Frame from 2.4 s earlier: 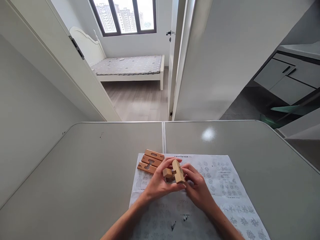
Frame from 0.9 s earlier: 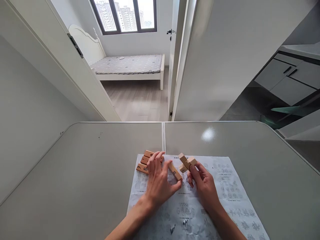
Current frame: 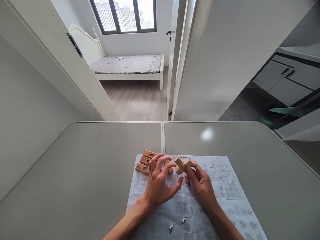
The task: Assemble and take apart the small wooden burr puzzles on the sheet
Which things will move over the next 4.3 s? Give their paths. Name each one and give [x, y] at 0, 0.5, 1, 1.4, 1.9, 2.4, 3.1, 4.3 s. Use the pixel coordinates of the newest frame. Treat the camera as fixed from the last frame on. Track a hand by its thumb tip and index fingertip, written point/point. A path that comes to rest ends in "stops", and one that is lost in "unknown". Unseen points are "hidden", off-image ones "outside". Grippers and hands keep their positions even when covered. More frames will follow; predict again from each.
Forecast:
light notched wooden bar: [183, 166] [180, 166] [181, 168] [181, 169] [182, 168] [175, 164] [177, 168] hidden
light notched wooden bar: [181, 165] [180, 164] [180, 166] [181, 165] [181, 166] [186, 163] [185, 167] [171, 172]
left hand: [178, 175]/[177, 168] [176, 172]/[177, 170] [175, 172]/[178, 170] [176, 172]/[178, 170] [178, 172]/[178, 167] [173, 167]/[172, 168] [175, 174]/[175, 170] [173, 176]/[177, 164]
right hand: [187, 167]/[184, 170] [181, 171]/[180, 173] [182, 172]/[182, 178] [183, 171]/[183, 178] [183, 173]/[184, 185] [185, 170]/[194, 183] [182, 171]/[189, 181] [181, 172]/[181, 176]

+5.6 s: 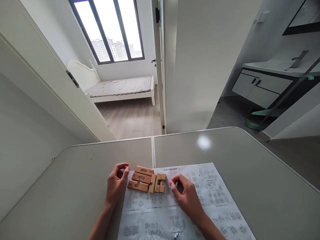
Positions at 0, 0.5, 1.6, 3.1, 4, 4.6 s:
flat brown wooden piece with closed slot: [144, 171] [144, 171] [144, 171] [144, 171] [147, 172] [141, 177]
flat brown notched wooden piece marked 1: [142, 178] [142, 178] [142, 178] [142, 178] [144, 181] [140, 186]
flat brown notched wooden piece marked 3: [138, 186] [138, 186] [138, 186] [138, 186] [142, 188] [138, 195]
left hand: [129, 168]/[128, 167] [131, 168]/[130, 168] [133, 168]/[133, 169] [133, 169]/[134, 169] [147, 189]/[146, 169] [141, 196]/[139, 175]

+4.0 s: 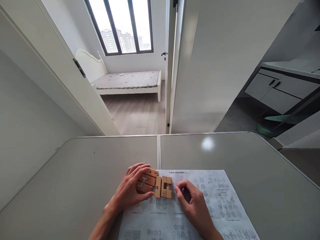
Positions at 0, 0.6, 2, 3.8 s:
flat brown wooden piece with closed slot: [151, 173] [144, 177] [123, 205] hidden
flat brown notched wooden piece marked 1: [147, 181] [143, 186] [125, 212] hidden
flat brown notched wooden piece marked 3: [145, 189] [141, 195] [127, 224] hidden
left hand: [151, 191]/[151, 170] [143, 198]/[142, 176] [128, 224]/[121, 203] unknown
right hand: [176, 187]/[177, 194] [177, 188]/[177, 194] [173, 205]/[165, 193] [175, 201]/[166, 193]

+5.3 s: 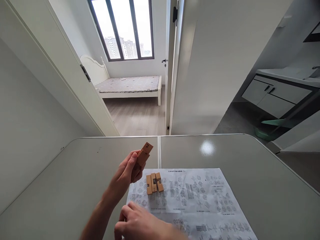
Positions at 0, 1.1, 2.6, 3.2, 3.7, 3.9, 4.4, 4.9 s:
flat brown wooden piece with closed slot: [145, 153] [158, 136] [164, 140] [163, 136] [162, 133] [161, 133] [161, 133] [164, 135]
flat brown notched wooden piece marked 1: [141, 162] [173, 146] [198, 150] [199, 152] [195, 153] [193, 154] [188, 157] [185, 157]
flat brown notched wooden piece marked 3: hidden [188, 145] [176, 150] [178, 143] [175, 143] [174, 143] [170, 145] [171, 147]
left hand: [139, 152]/[144, 158] [164, 137]/[163, 142] [163, 143]/[167, 144] [164, 144]/[167, 135] [160, 143]/[164, 133] [159, 143]/[163, 132] [157, 143]/[163, 132] [160, 146]/[167, 131]
right hand: outside [190, 142]/[189, 147] [186, 144]/[188, 155] [187, 145]/[187, 156] [183, 146]/[185, 159] [181, 146]/[183, 161] [175, 151]/[177, 167] [172, 151]/[174, 166]

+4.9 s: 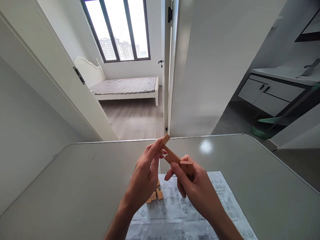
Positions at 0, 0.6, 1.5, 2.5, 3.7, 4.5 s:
flat brown wooden piece with closed slot: [163, 143] [181, 151] [176, 152] [164, 156] [173, 158] [172, 157]
flat brown notched wooden piece marked 1: [186, 167] [195, 167] [192, 162] hidden [188, 166] [188, 147]
flat brown notched wooden piece marked 3: [170, 155] [176, 145] [173, 145] [182, 172] [166, 153] [166, 153]
left hand: [159, 154]/[166, 138] [171, 159]/[174, 152] [169, 161]/[165, 153] [167, 157]/[175, 163] [166, 148]/[172, 158] [163, 148]/[171, 157]
right hand: [171, 161]/[174, 176] [178, 158]/[181, 169] [182, 157]/[184, 176] [181, 172]/[193, 190] [195, 150]/[193, 160] [193, 151]/[186, 155]

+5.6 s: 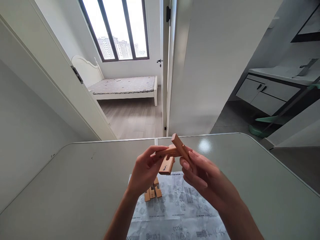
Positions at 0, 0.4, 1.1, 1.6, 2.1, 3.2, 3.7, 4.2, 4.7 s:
flat brown wooden piece with closed slot: [169, 152] [177, 152] [174, 153] [174, 154] [176, 154] [173, 156] [177, 158] [175, 151] [203, 166]
flat brown notched wooden piece marked 1: [183, 151] [179, 152] [178, 152] [178, 154] [179, 155] [174, 157] [166, 160] [175, 155] [203, 166]
flat brown notched wooden piece marked 3: [167, 163] [170, 164] [172, 162] [173, 164] [175, 165] [173, 167] [171, 167] [170, 155] [204, 167]
left hand: [169, 159]/[167, 151] [163, 157]/[169, 147] [176, 184]/[168, 141] [179, 189]/[169, 143] [166, 160]/[170, 144] [176, 187]/[173, 145] [177, 190]/[168, 145] [170, 163]/[170, 150] [171, 167]/[169, 154]
right hand: [188, 151]/[181, 155] [183, 154]/[178, 155] [184, 155]/[181, 156] [184, 155]/[179, 153] [185, 155]/[182, 157] [180, 156]/[175, 157] [176, 160]/[174, 165] [180, 154]/[178, 160] [208, 161]/[208, 168]

